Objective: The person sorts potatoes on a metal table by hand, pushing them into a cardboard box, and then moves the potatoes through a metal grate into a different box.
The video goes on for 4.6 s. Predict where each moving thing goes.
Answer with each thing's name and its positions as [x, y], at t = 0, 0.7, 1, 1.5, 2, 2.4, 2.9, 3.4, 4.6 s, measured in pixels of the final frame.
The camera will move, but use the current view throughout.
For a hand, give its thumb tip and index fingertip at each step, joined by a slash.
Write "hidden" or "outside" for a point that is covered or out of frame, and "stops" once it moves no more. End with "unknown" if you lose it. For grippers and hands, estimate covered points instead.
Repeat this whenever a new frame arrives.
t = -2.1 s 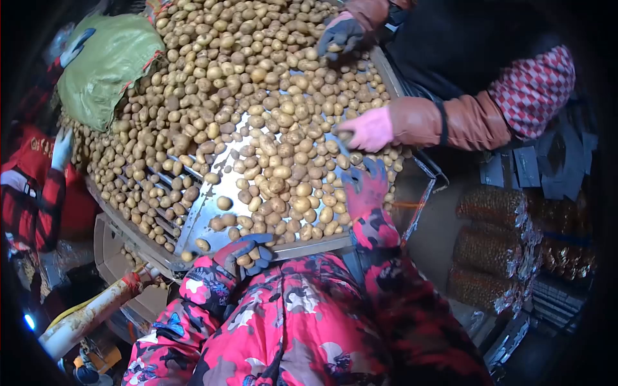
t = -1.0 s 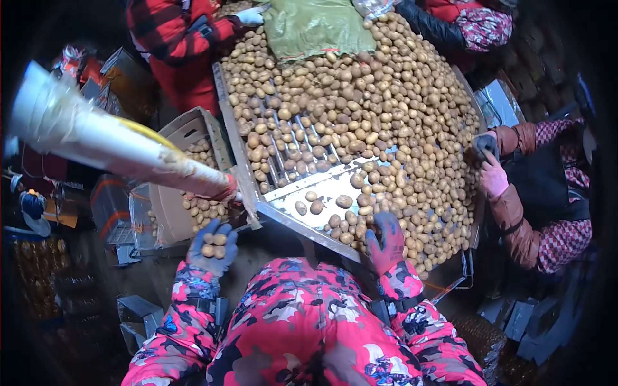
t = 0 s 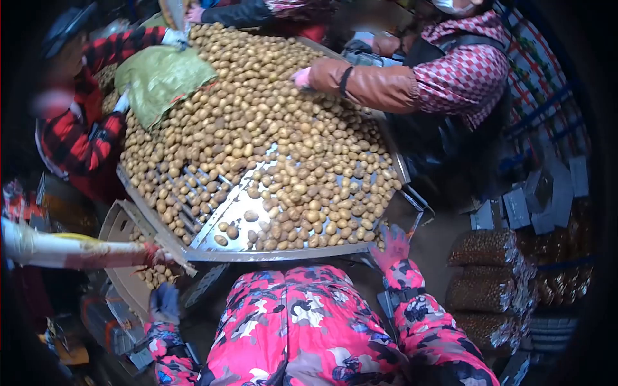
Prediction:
handful of small potatoes: hidden hidden hidden hidden hidden hidden [323, 222] [244, 214] hidden
pile of loose potatoes: [314, 198] [320, 191] [319, 188] [318, 191] [326, 189] [323, 184] [317, 175] [308, 174] [298, 176]
left hand: [153, 291]/[163, 286] [292, 247]/[260, 221] [325, 237]/[314, 207] [273, 211]/[260, 191] [293, 194]/[283, 173] [269, 206]/[261, 186] [308, 212]/[313, 217] [241, 206]/[253, 206] [231, 203]/[234, 200]
right hand: [364, 246]/[374, 227] [388, 229]/[394, 211] [392, 219]/[400, 199] [362, 177]/[363, 157] [338, 227]/[337, 211] [359, 221]/[361, 204] [329, 235]/[326, 211] [315, 189]/[308, 180] [301, 170]/[306, 149]

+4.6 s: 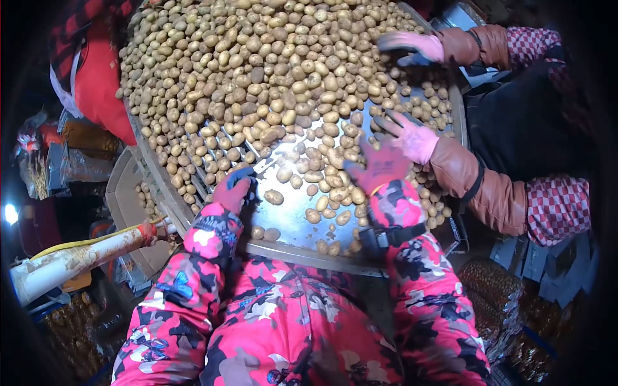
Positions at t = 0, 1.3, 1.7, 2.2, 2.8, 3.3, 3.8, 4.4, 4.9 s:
handful of small potatoes: hidden hidden hidden hidden [289, 222] [241, 216] [255, 222] [270, 246] [265, 251]
pile of loose potatoes: [343, 169] [373, 195] [371, 169] [336, 117] [361, 148] [326, 150] [321, 147] [352, 189] [347, 200]
left hand: [253, 183]/[258, 176] [325, 237]/[322, 222] [291, 200]/[284, 180] [259, 211]/[259, 194] [283, 211]/[299, 209] [233, 202]/[258, 203] [256, 209]/[272, 207] [277, 240]/[285, 239] [264, 238]/[279, 239]
right hand: [348, 166]/[363, 138] [392, 250]/[401, 232] [355, 241]/[357, 222] [293, 119]/[294, 93] [325, 201]/[327, 179] [300, 64]/[307, 35] [297, 161]/[289, 132] [388, 254]/[398, 231] [397, 255]/[411, 235]

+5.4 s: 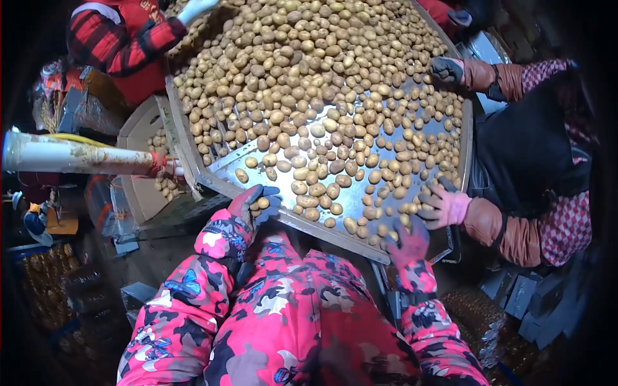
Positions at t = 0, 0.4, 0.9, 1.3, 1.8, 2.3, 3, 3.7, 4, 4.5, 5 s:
handful of small potatoes: [259, 204] [246, 210] [201, 227] [175, 243] [111, 223] hidden hidden hidden hidden hidden hidden
large oblong potato: hidden hidden [309, 194] [156, 208] hidden hidden hidden hidden hidden hidden hidden
pile of loose potatoes: [348, 169] [335, 162] [309, 151] [309, 151] [309, 151] [309, 151] [372, 159] [378, 150] [367, 168] [361, 135] [321, 77]
left hand: [257, 185]/[274, 192] [238, 189]/[259, 196] [190, 212]/[211, 212] [163, 229]/[181, 228] [104, 220]/[110, 217] [180, 182]/[200, 183] [331, 196]/[351, 172] [352, 165]/[363, 142] [322, 140]/[382, 43] [253, 113]/outside [232, 153]/[223, 129]
right hand: [385, 240]/[395, 217] [316, 197]/[307, 178] [303, 202]/[312, 195] [162, 212]/[174, 220] [233, 215]/[235, 213] [303, 225]/[301, 221] [338, 209]/[346, 190] [367, 216]/[384, 198] [409, 241]/[425, 230] [368, 181]/[384, 155] [348, 104]/[351, 82]

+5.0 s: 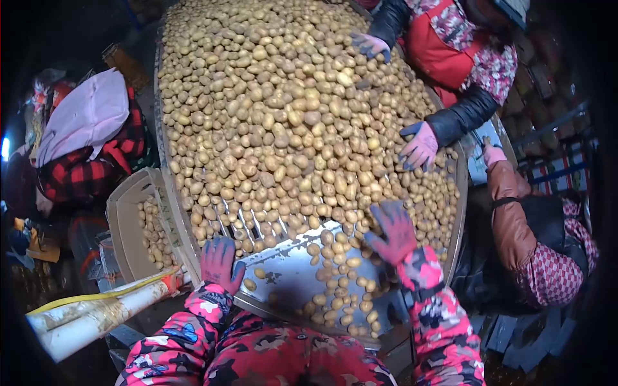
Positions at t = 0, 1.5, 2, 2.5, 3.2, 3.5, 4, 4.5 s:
pile of loose potatoes: [348, 227] [293, 279] [342, 299] [410, 312] [406, 305] [403, 306] [404, 295] [404, 296]
left hand: [242, 267]/[232, 242] [239, 266]/[232, 245] [243, 266]/[238, 246] [363, 319]/[380, 313] [321, 333]/[335, 309] [361, 349]/[378, 330] [339, 316]/[353, 294] [341, 282]/[349, 257]
right hand: [365, 237]/[371, 208] [327, 266]/[331, 241] [345, 358]/[363, 344] [349, 367]/[360, 350] [391, 326]/[401, 316] [399, 289]/[416, 271] [358, 332]/[369, 315] [427, 273]/[443, 258]

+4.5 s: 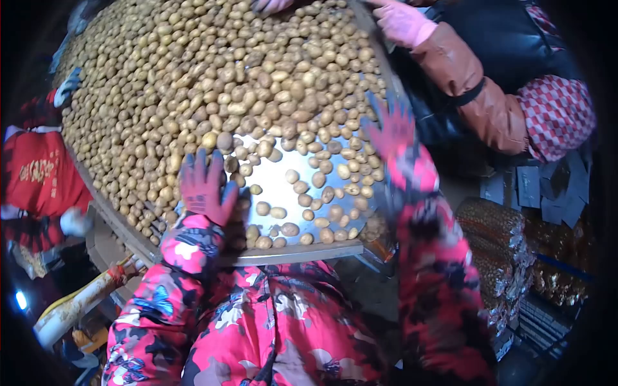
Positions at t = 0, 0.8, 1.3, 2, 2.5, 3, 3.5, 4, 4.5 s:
pile of loose potatoes: [295, 164] [296, 164] [278, 149] [290, 173] [278, 177] [278, 166] [303, 167] [282, 182] [283, 165]
left hand: [239, 189]/[224, 157] [264, 246]/[231, 218] [235, 160]/[226, 125] [254, 236]/[251, 204] [198, 227]/[185, 203] [293, 230]/[293, 201] [260, 185]/[255, 153] [214, 235]/[208, 207] [273, 225]/[279, 195]
right hand: [363, 131]/[373, 105] [305, 227]/[302, 200] [322, 130]/[323, 99] [357, 207]/[366, 177] [347, 196]/[355, 171] [308, 217]/[316, 195] [341, 228]/[345, 200] [363, 175]/[367, 154] [320, 213]/[319, 186]

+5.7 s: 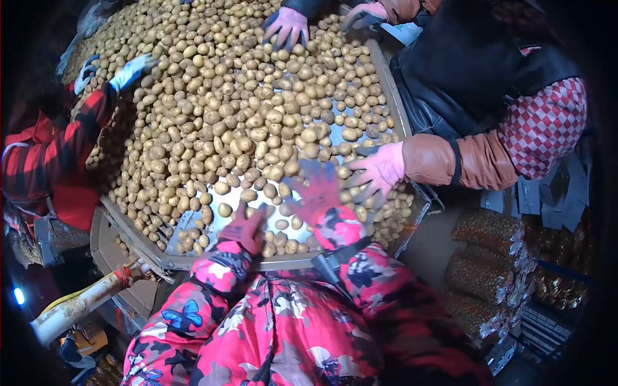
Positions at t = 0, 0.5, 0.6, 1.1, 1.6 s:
pile of loose potatoes: [285, 169] [315, 170] [307, 166] [300, 182] [322, 181]
left hand: [252, 234]/[260, 205] [256, 180]/[269, 142] [275, 203]/[291, 167] [249, 252]/[227, 220] [293, 235]/[285, 201]
right hand: [288, 204]/[285, 182] [297, 247]/[295, 221] [299, 227]/[299, 208] [337, 253]/[349, 226] [317, 276]/[313, 251]

